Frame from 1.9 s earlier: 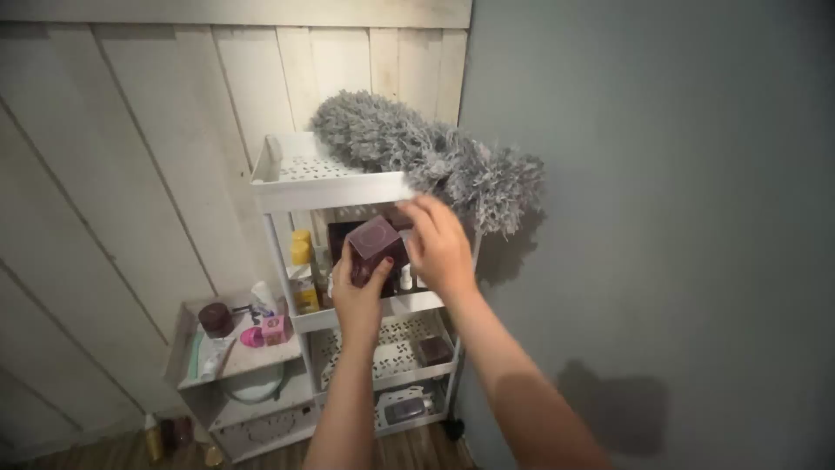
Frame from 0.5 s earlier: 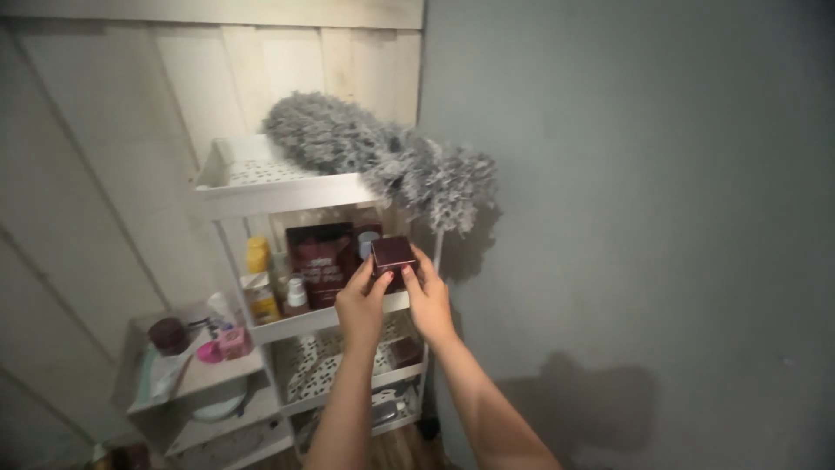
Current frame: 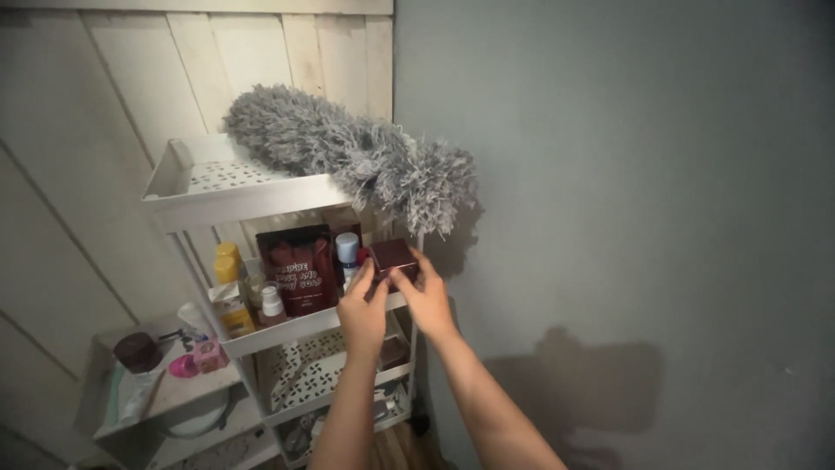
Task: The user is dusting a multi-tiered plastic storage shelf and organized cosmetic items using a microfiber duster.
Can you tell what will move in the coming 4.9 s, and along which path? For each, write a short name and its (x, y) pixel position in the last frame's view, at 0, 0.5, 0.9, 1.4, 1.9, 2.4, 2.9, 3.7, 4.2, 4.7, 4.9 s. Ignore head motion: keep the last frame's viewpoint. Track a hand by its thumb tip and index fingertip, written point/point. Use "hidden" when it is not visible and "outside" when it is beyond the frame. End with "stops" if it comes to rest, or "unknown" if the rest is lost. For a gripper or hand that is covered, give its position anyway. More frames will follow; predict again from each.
left hand: (384, 279)/(368, 257) (390, 290)/(369, 255) (391, 293)/(364, 262) (388, 292)/(370, 264) (390, 285)/(374, 254) (391, 285)/(384, 267) (385, 286)/(380, 275) (387, 285)/(384, 278) (375, 283)/(369, 277) stops
right hand: (398, 268)/(406, 247) (411, 270)/(418, 243) (409, 273)/(405, 247) (410, 271)/(406, 251) (397, 278)/(396, 240) (409, 280)/(405, 247) (407, 282)/(403, 261) (416, 288)/(409, 269) (411, 284)/(397, 265) (406, 272)/(394, 256) (406, 283)/(397, 257)

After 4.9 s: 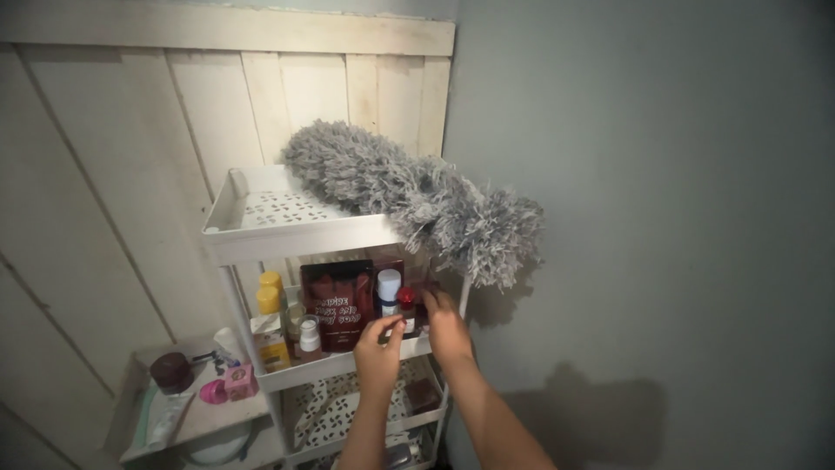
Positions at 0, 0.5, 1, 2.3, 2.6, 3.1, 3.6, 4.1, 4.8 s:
maroon cosmetic box: (421, 394) (421, 394) (421, 394) (408, 392) (406, 387) (395, 386) (377, 368) (363, 349) (361, 308)
gray microfiber duster: (414, 198) (414, 198) (414, 198) (414, 198) (414, 198) (414, 198) (414, 198) (414, 198) (400, 166)
left hand: (401, 322)/(399, 316) (391, 359)/(391, 349) (394, 386)/(394, 377) (398, 399)/(400, 383) (407, 394)/(399, 373) (395, 398)/(384, 369) (385, 389)/(359, 354) (379, 368)/(342, 330) (377, 326)/(328, 286)
right hand: (434, 321)/(426, 293) (432, 347)/(438, 324) (422, 380)/(425, 370) (412, 396)/(422, 373) (410, 392)/(424, 366) (407, 380)/(414, 360) (395, 360)/(401, 341) (382, 325)/(387, 302) (436, 238)/(449, 195)

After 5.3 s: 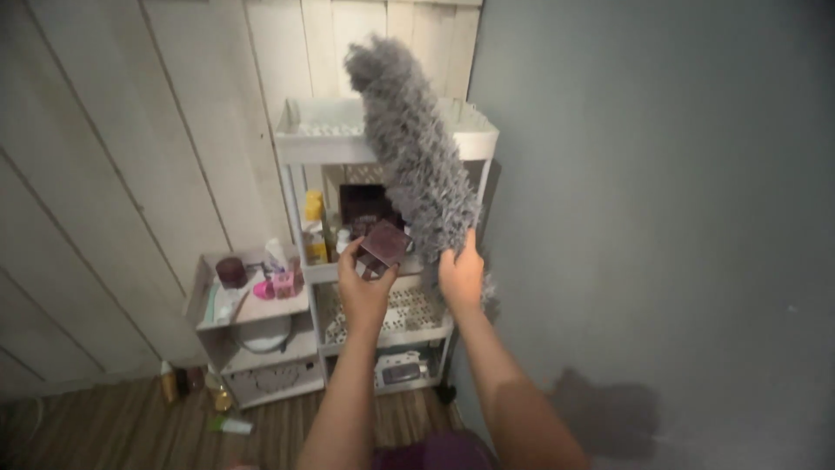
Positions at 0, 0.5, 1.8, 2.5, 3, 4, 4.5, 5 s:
maroon cosmetic box: (381, 248) hidden hidden hidden hidden hidden (371, 290) (366, 288)
gray microfiber duster: (420, 167) (358, 258) (357, 265) (373, 258) (365, 254) (362, 256) (406, 246) (413, 244)
left hand: (396, 265)/(362, 239) (383, 286)/(362, 264) (393, 305)/(379, 279) (396, 307)/(370, 273) (390, 305)/(367, 275) (385, 300)/(369, 275) (384, 310)/(360, 275) (378, 307)/(345, 283)
right hand: (450, 250)/(471, 228) (419, 314)/(429, 309) (413, 312)/(426, 317) (422, 305)/(435, 311) (413, 304)/(426, 311) (408, 303)/(425, 308) (432, 296)/(445, 305) (439, 296)/(450, 307)

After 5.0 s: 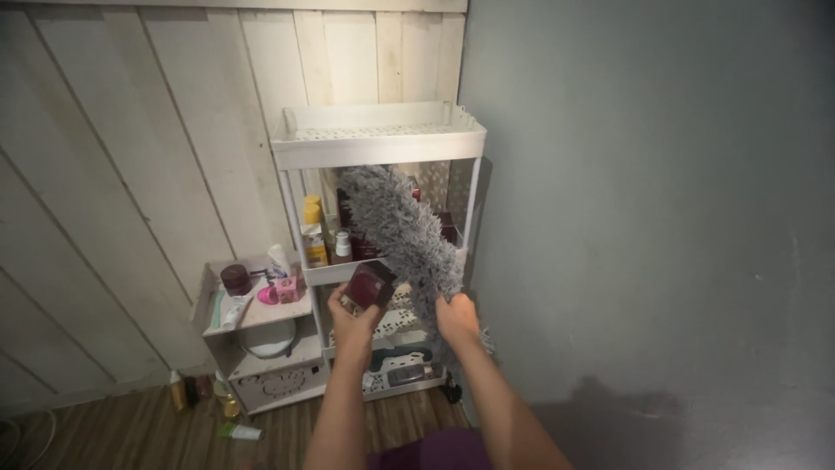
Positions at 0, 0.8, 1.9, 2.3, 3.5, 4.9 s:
gray microfiber duster: (412, 245) (356, 277) (367, 283) (411, 252) (374, 270) (367, 276)
left hand: (380, 305)/(348, 284) (378, 302)/(370, 288) (390, 308)/(369, 286) (387, 290)/(352, 279) (384, 307)/(367, 280) (393, 303)/(361, 280)
right hand: (438, 295)/(450, 305) (412, 317)/(429, 316) (421, 319)/(436, 316) (442, 305)/(455, 313) (423, 317)/(438, 322) (420, 321)/(435, 317)

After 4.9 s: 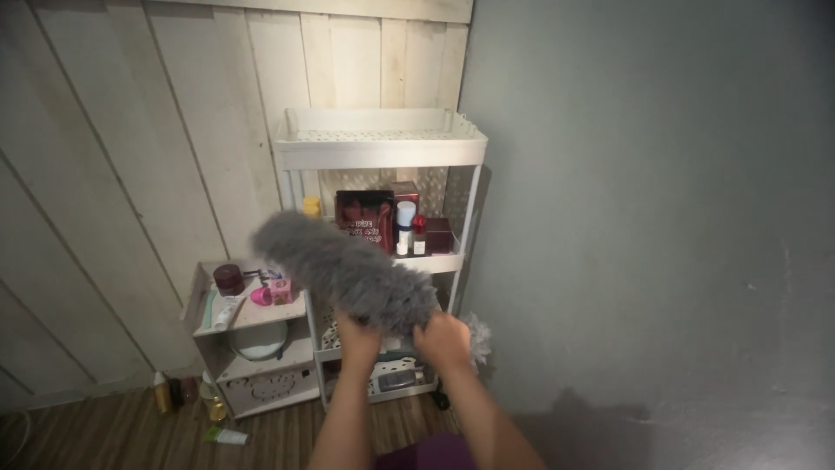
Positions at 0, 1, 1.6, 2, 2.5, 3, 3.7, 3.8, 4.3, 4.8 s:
gray microfiber duster: (363, 281) (380, 272) (382, 261) (382, 259) (377, 257) (378, 254) (378, 275) (384, 278) (391, 263) (392, 282)
left hand: (389, 308)/(357, 284) (374, 307)/(366, 304) (354, 288)/(376, 283) (352, 289)/(378, 282) (346, 290)/(371, 282) (341, 292)/(370, 283) (329, 300)/(348, 295) (324, 299)/(344, 294) (372, 313)/(352, 300) (365, 317)/(348, 306)
right hand: (415, 327)/(431, 323) (419, 324)/(435, 334) (419, 321)/(429, 329) (421, 325)/(435, 331) (415, 322)/(428, 332) (419, 322)/(429, 335) (418, 330)/(433, 340) (421, 332)/(438, 341) (428, 328)/(437, 326) (434, 341)/(430, 310)

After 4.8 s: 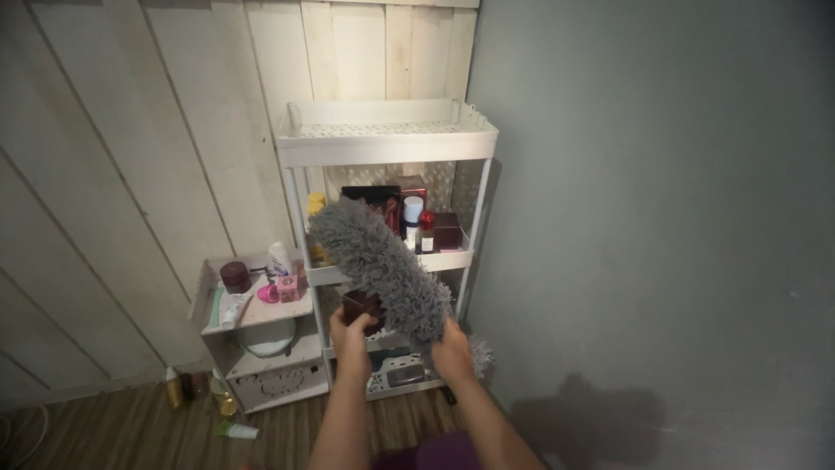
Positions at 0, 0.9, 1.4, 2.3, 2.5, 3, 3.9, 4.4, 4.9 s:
maroon cosmetic box: (364, 311) (366, 198) (376, 171) (383, 149) (386, 159) (408, 228) (417, 236) (430, 234) (453, 217)
gray microfiber duster: (395, 278) (395, 125) (394, 94) (396, 118) stops
left hand: (368, 314)/(352, 303) (383, 202)/(349, 192) (394, 174)/(360, 163) (398, 154)/(363, 141) (400, 172)/(369, 157) (418, 248)/(388, 223) (410, 245)/(399, 239) (415, 248)/(408, 229) (439, 220)/(434, 208)
right hand: (440, 339)/(435, 306) (444, 203)/(454, 177) (440, 163)/(455, 129) (422, 129)/(409, 93) (412, 152)/(407, 130) (405, 243)/(432, 206) (433, 239)/(435, 221) (437, 245)/(444, 220) (463, 220)/(470, 195)

